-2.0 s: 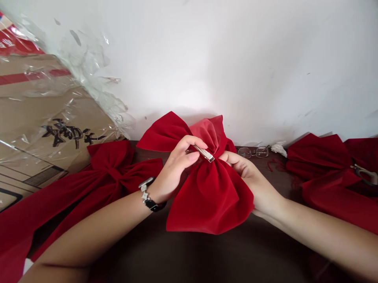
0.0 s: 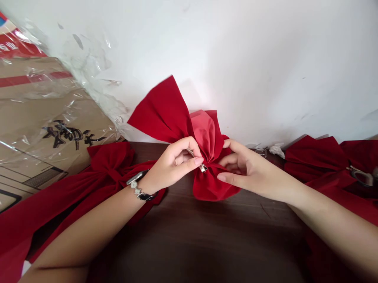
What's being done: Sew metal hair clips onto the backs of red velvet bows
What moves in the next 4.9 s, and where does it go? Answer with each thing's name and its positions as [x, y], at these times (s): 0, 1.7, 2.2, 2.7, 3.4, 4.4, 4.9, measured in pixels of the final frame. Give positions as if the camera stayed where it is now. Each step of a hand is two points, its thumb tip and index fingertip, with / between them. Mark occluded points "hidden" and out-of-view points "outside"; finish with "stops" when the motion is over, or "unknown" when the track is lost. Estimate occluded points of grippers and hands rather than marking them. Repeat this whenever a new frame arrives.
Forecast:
red velvet bow: [206, 159] [195, 167] [194, 168] [199, 211] [203, 201] [215, 180] [216, 181]
silver metal hair clip: [200, 164] [188, 159] [188, 162] [190, 209] [206, 187] [223, 165] [227, 171]
left hand: [206, 162]/[200, 161] [190, 160]/[196, 154] [189, 163]/[197, 159] [189, 245]/[192, 216] [204, 196]/[198, 173] [195, 169]/[204, 170] [190, 174]/[198, 180]

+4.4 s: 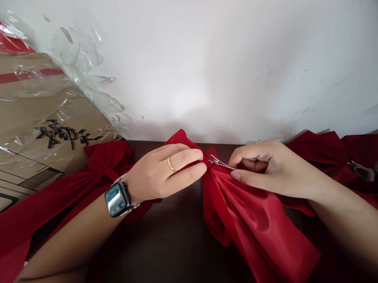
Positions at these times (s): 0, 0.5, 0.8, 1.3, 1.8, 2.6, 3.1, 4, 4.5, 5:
red velvet bow: [213, 179] [214, 180] [214, 183] [212, 187] [214, 197] [212, 199] [207, 195] [206, 195] [201, 193] [207, 192]
silver metal hair clip: [221, 164] [226, 169] [225, 174] [215, 173] [225, 186] [227, 198] [222, 190] [216, 186] [213, 185] [219, 182]
sewing needle with red thread: hidden hidden hidden hidden hidden [237, 198] [229, 196] [217, 193] [219, 194] [216, 191]
left hand: [192, 168]/[201, 169] [187, 173]/[196, 179] [192, 176]/[199, 182] [194, 177]/[198, 187] [195, 189]/[197, 201] [192, 192]/[207, 198] [188, 184]/[201, 194] [187, 191]/[191, 202] [181, 185]/[180, 204] [190, 183]/[201, 200]
right hand: [232, 174]/[237, 180] [235, 182]/[249, 191] [235, 186]/[246, 195] [223, 184]/[219, 183] [227, 194]/[221, 197] [234, 185]/[233, 193] unknown

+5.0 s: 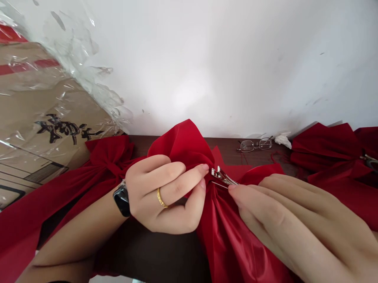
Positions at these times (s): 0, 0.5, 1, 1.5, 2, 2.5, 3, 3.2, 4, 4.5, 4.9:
red velvet bow: [210, 187] [212, 187] [204, 168] [211, 148] [209, 157] [207, 158] [211, 162] [211, 166] [214, 173] [214, 176] [217, 180]
silver metal hair clip: [223, 177] [220, 175] [213, 157] [221, 138] [218, 145] [217, 148] [219, 152] [227, 169] [224, 162] [224, 167] [229, 170]
sewing needle with red thread: [220, 186] [222, 180] hidden hidden hidden hidden hidden [233, 165] [225, 170] [223, 171] [227, 178]
left hand: [192, 178]/[204, 195] [190, 183]/[205, 194] [189, 151]/[195, 162] [204, 146]/[200, 149] [208, 146]/[209, 143] [203, 149]/[207, 141] [215, 164]/[214, 152] [218, 173]/[223, 158] [222, 177]/[226, 163] [222, 180]/[226, 165] [224, 186]/[232, 171]
right hand: [241, 202]/[229, 202] [238, 194]/[227, 185] [218, 172]/[215, 179] [226, 153]/[218, 157] [224, 161]/[216, 166] [223, 165]/[218, 172] [234, 165]/[229, 171] [244, 165]/[241, 175] [242, 177]/[242, 185] [242, 178]/[240, 186] [239, 185]/[235, 191]

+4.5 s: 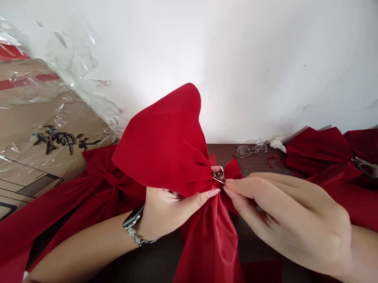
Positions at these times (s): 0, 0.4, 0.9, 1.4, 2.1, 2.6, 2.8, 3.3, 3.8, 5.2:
red velvet bow: [210, 185] [212, 189] [212, 192] [209, 186] [211, 184] [212, 193] [214, 194] [209, 174] [205, 172] [207, 165]
silver metal hair clip: [219, 175] [223, 179] [223, 184] [221, 176] [221, 173] [226, 182] [227, 186] [222, 168] [221, 175] [215, 155]
sewing needle with red thread: [219, 180] [222, 187] [224, 196] [219, 182] [221, 178] [223, 187] hidden hidden hidden hidden
left hand: [217, 188]/[220, 174] [220, 195]/[226, 180] [221, 201]/[225, 185] [217, 193]/[221, 175] [219, 190]/[222, 169] [220, 202]/[226, 182] [217, 205]/[222, 186] [200, 156]/[210, 168] [206, 166]/[208, 158] [191, 151]/[198, 150]
right hand: [237, 187]/[234, 195] [234, 194]/[229, 200] [225, 217]/[229, 202] [224, 193]/[234, 199] [229, 187]/[228, 195] [225, 194]/[239, 203] [223, 198]/[223, 179] [217, 175]/[220, 167] [208, 168]/[213, 165] [218, 161]/[213, 153]

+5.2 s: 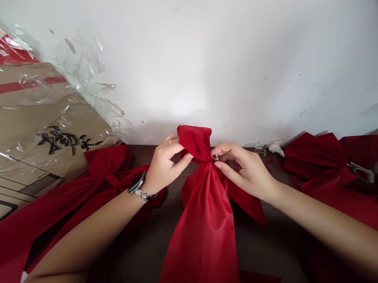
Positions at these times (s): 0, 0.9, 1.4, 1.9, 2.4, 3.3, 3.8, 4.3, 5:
red velvet bow: [207, 167] [209, 171] [207, 173] [206, 173] [208, 170] [211, 169] [215, 170] [216, 171] [216, 174]
silver metal hair clip: [215, 158] [218, 163] [215, 167] [216, 169] [220, 172] [223, 171] [224, 162] [224, 163] [226, 167]
sewing needle with red thread: hidden hidden hidden hidden hidden [66, 113] [52, 129] hidden hidden
left hand: [192, 153]/[199, 152] [204, 162]/[206, 158] [205, 164]/[205, 158] [203, 162]/[203, 160] [162, 124]/[161, 128] [76, 109]/[66, 119] [59, 126]/[55, 125] unknown
right hand: [217, 164]/[213, 156] [219, 167]/[214, 161] [213, 173]/[214, 168] [213, 183]/[213, 167] [222, 157]/[214, 162] [221, 162]/[216, 162] [227, 171]/[224, 163] [228, 172]/[224, 163] [229, 177]/[224, 161]

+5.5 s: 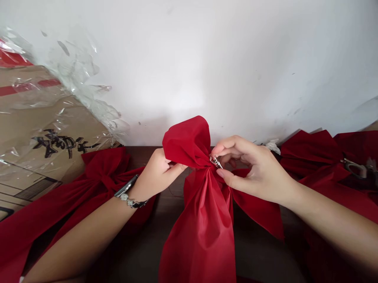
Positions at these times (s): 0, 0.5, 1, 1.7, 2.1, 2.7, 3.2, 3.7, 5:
red velvet bow: [209, 171] [209, 170] [208, 174] [208, 175] [208, 175] [209, 180] [208, 174] [206, 173] [194, 162]
silver metal hair clip: [217, 163] [216, 161] [216, 166] [214, 166] [214, 166] [218, 172] [213, 164] [210, 163] [202, 159]
left hand: [190, 158]/[186, 167] [185, 157]/[182, 164] [188, 161]/[177, 173] [189, 162]/[177, 175] [190, 165]/[185, 172] [198, 174]/[194, 177] [196, 168]/[193, 166] [189, 163]/[188, 171] [191, 149]/[192, 151]
right hand: [221, 172]/[216, 157] [221, 171]/[214, 157] [221, 176]/[211, 161] [220, 175]/[210, 162] [220, 176]/[211, 163] [223, 180]/[211, 169] [220, 172]/[214, 163] [216, 170]/[212, 163] unknown

